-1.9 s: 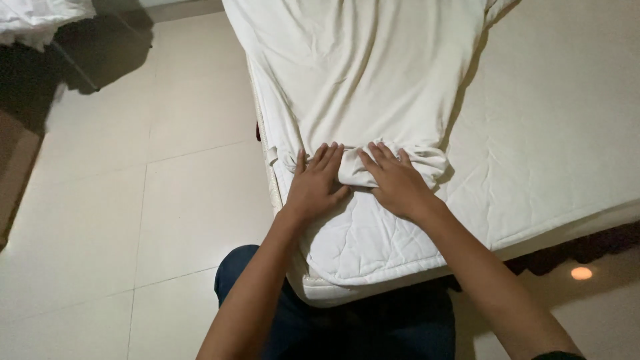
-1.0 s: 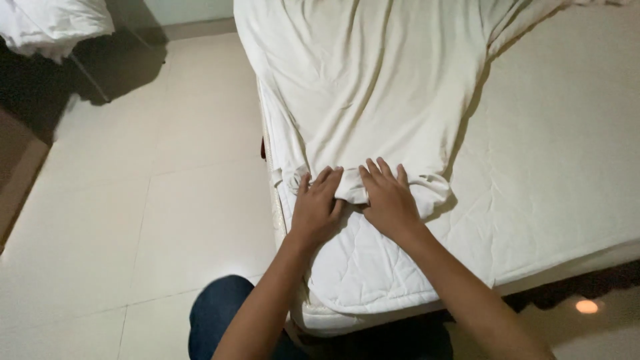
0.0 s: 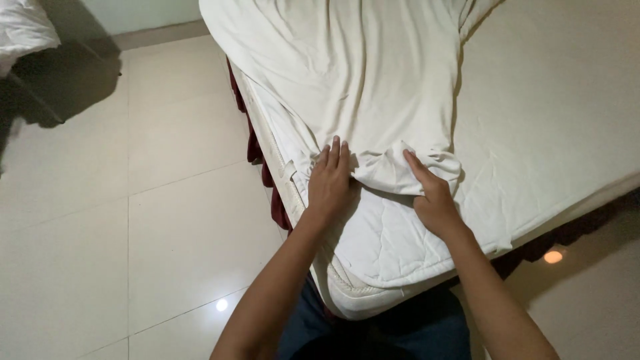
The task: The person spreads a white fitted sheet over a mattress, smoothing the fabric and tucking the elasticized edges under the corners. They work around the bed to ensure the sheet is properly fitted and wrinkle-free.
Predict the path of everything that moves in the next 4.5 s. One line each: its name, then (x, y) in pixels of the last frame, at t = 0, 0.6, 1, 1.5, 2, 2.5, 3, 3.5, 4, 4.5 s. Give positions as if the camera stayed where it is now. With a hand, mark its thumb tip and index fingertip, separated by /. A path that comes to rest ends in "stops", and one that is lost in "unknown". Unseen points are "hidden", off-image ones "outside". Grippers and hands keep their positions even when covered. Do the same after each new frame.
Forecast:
white fitted sheet: (355, 85) (340, 86) (346, 96) (349, 113) (354, 98) (351, 96) (349, 97) (349, 104) (353, 101) (353, 119)
left hand: (356, 180)/(341, 141) (350, 205)/(352, 166) (353, 207)/(354, 180) (350, 242)/(355, 213) (359, 187)/(353, 161) (362, 212)/(367, 173) (368, 207)/(373, 165) (354, 214)/(364, 182) (351, 212)/(360, 176) (343, 218)/(350, 186)
right hand: (423, 200)/(405, 152) (371, 194)/(372, 162) (381, 213)/(369, 182) (399, 239)/(374, 219) (383, 199)/(368, 180) (372, 211)/(377, 181) (374, 210)/(379, 174) (386, 210)/(379, 163) (402, 210)/(385, 168) (396, 226)/(369, 193)

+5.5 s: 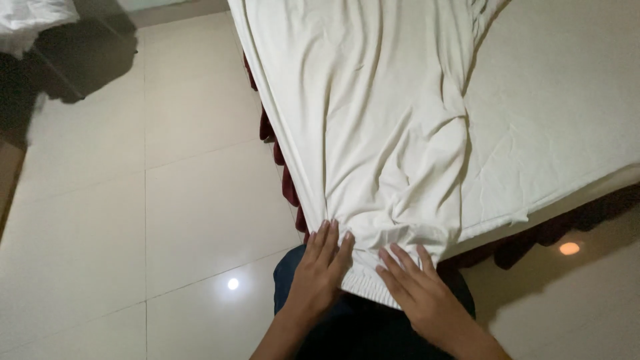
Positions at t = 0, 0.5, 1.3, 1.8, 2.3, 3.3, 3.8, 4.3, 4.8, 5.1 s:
white fitted sheet: (368, 130) (375, 125) (381, 115) (332, 106) (311, 99) (310, 78) (313, 72) (304, 86) stops
left hand: (344, 261)/(348, 233) (351, 272)/(352, 229) (381, 274)/(351, 197) (353, 258)/(340, 180) (340, 259)/(341, 191) (333, 215)/(343, 189) (350, 203)/(370, 167) (315, 207)/(337, 182) (316, 217)/(344, 192) (305, 223)/(332, 192)
right hand: (391, 301)/(383, 262) (393, 271)/(378, 259) (363, 259)/(370, 196) (352, 244)/(368, 189) (357, 235)/(371, 189) (334, 257)/(361, 190) (343, 227)/(373, 181) (388, 223)/(370, 187) (369, 214)/(348, 179) (376, 213)/(360, 182)

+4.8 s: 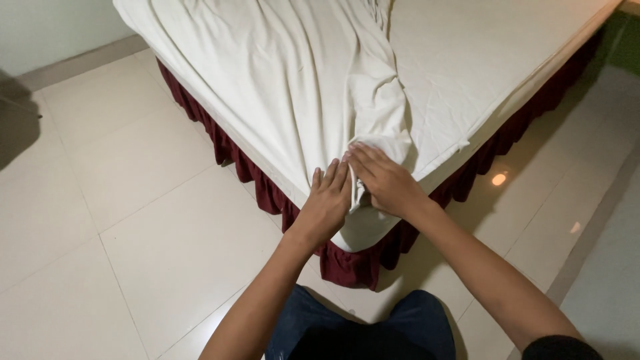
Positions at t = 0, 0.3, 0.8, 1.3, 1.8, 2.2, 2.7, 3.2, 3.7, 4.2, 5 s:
white fitted sheet: (290, 85) (291, 87) (292, 88) (311, 104) (309, 102) (306, 95) (305, 91) (301, 89) (303, 90) (294, 92) (278, 48)
left hand: (330, 197)/(349, 166) (323, 204)/(339, 168) (325, 200)/(336, 170) (336, 232)/(347, 201) (359, 245)/(353, 195) (366, 193)/(351, 159) (388, 190)/(364, 151) (396, 196)/(376, 163) (379, 199)/(362, 165) (387, 172)/(353, 139) (400, 179)/(362, 150)
right hand: (374, 179)/(349, 153) (380, 175)/(359, 152) (378, 183)/(356, 160) (393, 238)/(383, 216) (399, 228)/(390, 212) (373, 177)/(373, 150) (403, 161)/(391, 143) (397, 171)/(394, 144) (382, 176)/(380, 149) (386, 157)/(383, 129) (364, 131)/(350, 108)

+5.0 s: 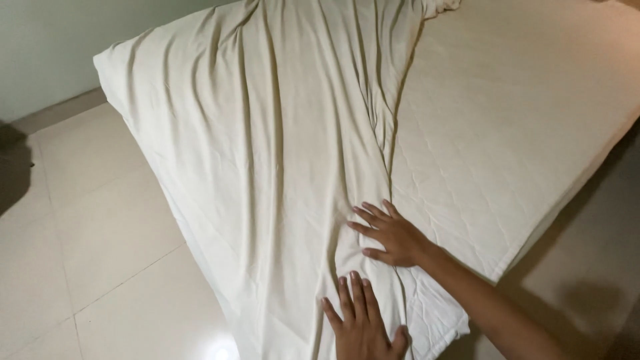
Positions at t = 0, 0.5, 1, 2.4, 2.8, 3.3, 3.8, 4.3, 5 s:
white fitted sheet: (270, 160) (291, 161) (334, 159) (345, 166) (345, 171) (321, 155) (314, 151) (313, 158) (334, 161)
left hand: (401, 324)/(358, 282) (419, 324)/(368, 284) (416, 232)/(386, 211) (398, 226)/(373, 205) (403, 227)/(379, 210) (381, 207)/(363, 189) (345, 200)/(336, 194) (371, 204)/(348, 186) (401, 200)/(386, 176)
right hand: (363, 253)/(348, 223) (374, 257)/(359, 227) (411, 187)/(388, 177) (392, 184)/(378, 163) (393, 182)/(380, 160) (383, 170)/(367, 163) (362, 165)/(360, 164) (367, 179)/(353, 174) (403, 177)/(387, 181)

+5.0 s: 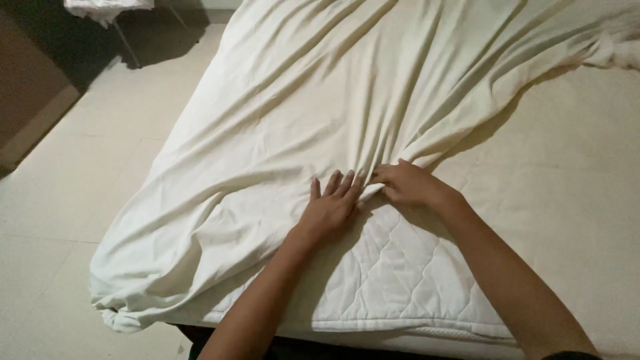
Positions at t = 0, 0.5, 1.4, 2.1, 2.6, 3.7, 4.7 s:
left hand: (358, 206)/(361, 172) (349, 186)/(347, 162) (380, 211)/(369, 183) (360, 194)/(350, 162) (334, 187)/(332, 175) (358, 238)/(367, 194) (328, 222)/(325, 184)
right hand: (384, 189)/(367, 181) (379, 185)/(358, 160) (403, 187)/(378, 163) (372, 197)/(360, 175) (368, 191)/(352, 173) (389, 196)/(365, 172) (354, 207)/(332, 173)

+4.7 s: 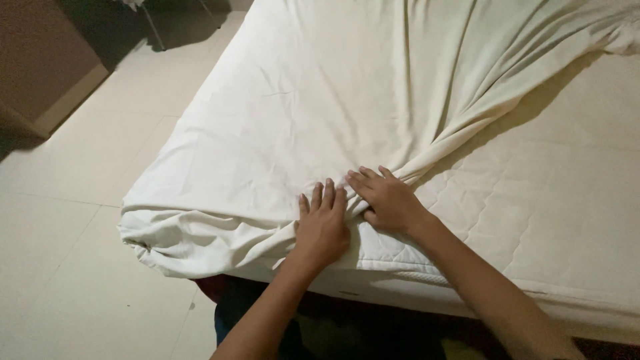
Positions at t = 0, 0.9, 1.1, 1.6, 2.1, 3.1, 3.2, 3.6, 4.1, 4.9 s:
white fitted sheet: (330, 115) (324, 129) (319, 130) (322, 130) (307, 135) (274, 145) (279, 146) (305, 141) (341, 131) (357, 116)
left hand: (340, 224)/(338, 186) (343, 258)/(343, 220) (327, 252)/(316, 207) (328, 254)/(314, 210) (324, 258)/(309, 213) (311, 253)/(302, 210) (319, 245)/(310, 203) (325, 243)/(319, 212) (334, 259)/(334, 229) (386, 245)/(362, 207)
right hand: (366, 211)/(346, 176) (347, 220)/(331, 198) (348, 234)/(332, 202) (351, 232)/(330, 204) (348, 237)/(325, 208) (342, 233)/(316, 208) (339, 231)/(319, 205) (377, 196)/(357, 181) (387, 230)/(372, 205) (383, 232)/(371, 200)

